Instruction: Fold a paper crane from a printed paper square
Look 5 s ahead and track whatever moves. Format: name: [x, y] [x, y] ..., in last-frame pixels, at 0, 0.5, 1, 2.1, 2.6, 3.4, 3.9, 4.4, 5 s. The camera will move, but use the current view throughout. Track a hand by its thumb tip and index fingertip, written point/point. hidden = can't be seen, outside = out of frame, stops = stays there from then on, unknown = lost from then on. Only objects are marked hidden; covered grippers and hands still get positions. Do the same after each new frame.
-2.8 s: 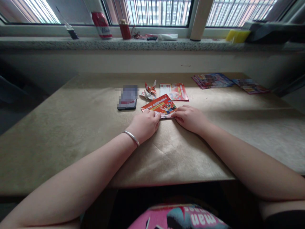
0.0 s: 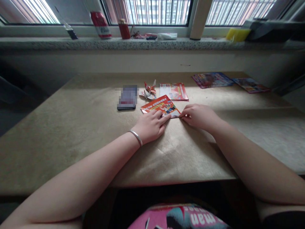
left hand: [166, 125]/[171, 115] [166, 125]/[171, 115] [167, 125]/[171, 115] [167, 126]/[172, 117] [167, 126]/[171, 117] [152, 124]/[150, 127] [151, 119]/[148, 117] [161, 121]/[159, 120] [167, 118]/[164, 118]
right hand: [183, 117]/[180, 118] [188, 117]/[185, 118] [177, 118]/[171, 118] [183, 114]/[178, 115] [178, 118]/[176, 120] [179, 119]/[176, 120] [177, 118]/[179, 120] [172, 119]/[170, 120] [169, 118]/[169, 118]

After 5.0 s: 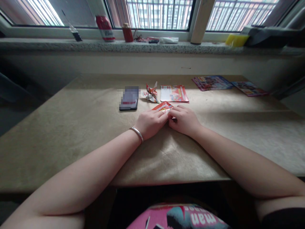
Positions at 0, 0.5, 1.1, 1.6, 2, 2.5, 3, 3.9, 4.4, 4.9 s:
red and blue printed paper square: [164, 108] [166, 110] [165, 110] [166, 109] [165, 111] [166, 113] [166, 111] [167, 115] [169, 114] [173, 119]
left hand: [167, 119]/[165, 119] [164, 115]/[160, 118] [159, 112]/[157, 115] [159, 113]/[158, 114] [160, 113]/[160, 113] [162, 116]/[162, 118] [154, 113]/[156, 115] [161, 124]/[164, 115] [161, 123]/[166, 117] [157, 115]/[161, 118]
right hand: [170, 119]/[169, 119] [175, 117]/[175, 118] [185, 114]/[184, 115] [176, 116]/[177, 116] [173, 117]/[174, 119] [171, 119]/[170, 121] [178, 116]/[177, 118] [175, 124]/[175, 126] [176, 117]/[173, 106] [182, 110]/[182, 106]

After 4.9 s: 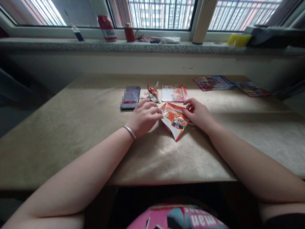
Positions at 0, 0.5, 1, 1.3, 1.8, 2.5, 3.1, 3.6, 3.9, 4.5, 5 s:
left hand: [159, 115]/[163, 118] [164, 119]/[165, 108] [166, 130]/[166, 115] [161, 125]/[168, 115] [162, 122]/[163, 119] [164, 125]/[170, 123] [162, 122]/[166, 120] [163, 126]/[169, 121] [166, 129]/[172, 121] stops
right hand: [184, 110]/[184, 106] [186, 112]/[183, 112] [179, 120]/[179, 118] [179, 130]/[173, 121] [180, 126]/[178, 127] [181, 123]/[182, 123] [179, 115]/[180, 116] [182, 116]/[185, 118] [184, 116]/[187, 118] [176, 116]/[180, 118] [175, 117]/[181, 119]

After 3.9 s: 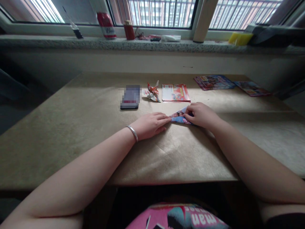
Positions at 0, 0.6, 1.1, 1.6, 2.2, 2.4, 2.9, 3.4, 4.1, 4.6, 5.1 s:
red and blue printed paper square: [180, 117] [176, 118] [176, 118] [176, 118] [174, 119] [173, 119] [173, 119] [173, 119] [173, 119] [176, 115] [179, 114]
left hand: [166, 128]/[172, 120] [166, 129]/[172, 121] [167, 130]/[172, 121] [165, 130]/[169, 122] [166, 130]/[170, 122] [165, 129]/[168, 122] [165, 128]/[167, 123] [164, 125]/[164, 125] [165, 127]/[168, 124] [167, 130]/[172, 124] [169, 132]/[173, 123]
right hand: [185, 115]/[187, 117] [176, 115]/[181, 118] [176, 116]/[181, 118] [176, 116]/[181, 119] [174, 118]/[178, 120] [174, 118]/[178, 120] [174, 118]/[178, 120] [174, 118]/[179, 121] [172, 119]/[177, 119] [175, 116]/[179, 116] [183, 111]/[182, 108]

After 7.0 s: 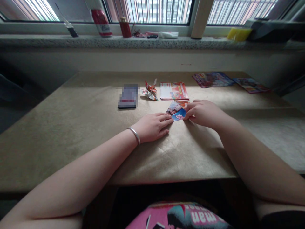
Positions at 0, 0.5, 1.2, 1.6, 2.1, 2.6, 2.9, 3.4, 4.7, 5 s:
red and blue printed paper square: [177, 111] [178, 111] [176, 112] [174, 112] [174, 112] [171, 113] [170, 110] [167, 116] [169, 109] [169, 109]
left hand: [169, 132]/[174, 121] [170, 132]/[174, 121] [169, 127]/[173, 124] [160, 128]/[158, 129] [156, 127]/[157, 129] [164, 124]/[164, 123] [163, 122]/[163, 120] [164, 117]/[163, 118] [153, 111]/[151, 114] [150, 110]/[149, 113]
right hand: [190, 117]/[184, 120] [198, 116]/[192, 119] [185, 119]/[180, 123] [185, 118]/[179, 123] [185, 119]/[180, 123] [176, 121]/[174, 120] [172, 121]/[171, 119] [171, 117]/[169, 118] [186, 111]/[185, 110] [190, 108]/[188, 108]

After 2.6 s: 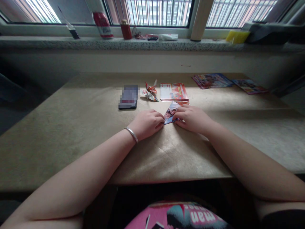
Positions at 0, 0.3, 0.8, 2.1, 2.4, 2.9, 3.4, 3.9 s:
left hand: [164, 124]/[164, 123] [163, 122]/[163, 121] [164, 118]/[163, 118] [153, 112]/[151, 114] [150, 111]/[149, 113] [157, 117]/[158, 118] [157, 118]/[158, 118] [150, 115]/[150, 115]
right hand: [176, 121]/[174, 121] [172, 121]/[170, 119] [171, 118]/[169, 118] [186, 111]/[184, 111] [189, 109]/[188, 109] [174, 115]/[174, 116] [170, 117]/[169, 119] [178, 113]/[177, 115]

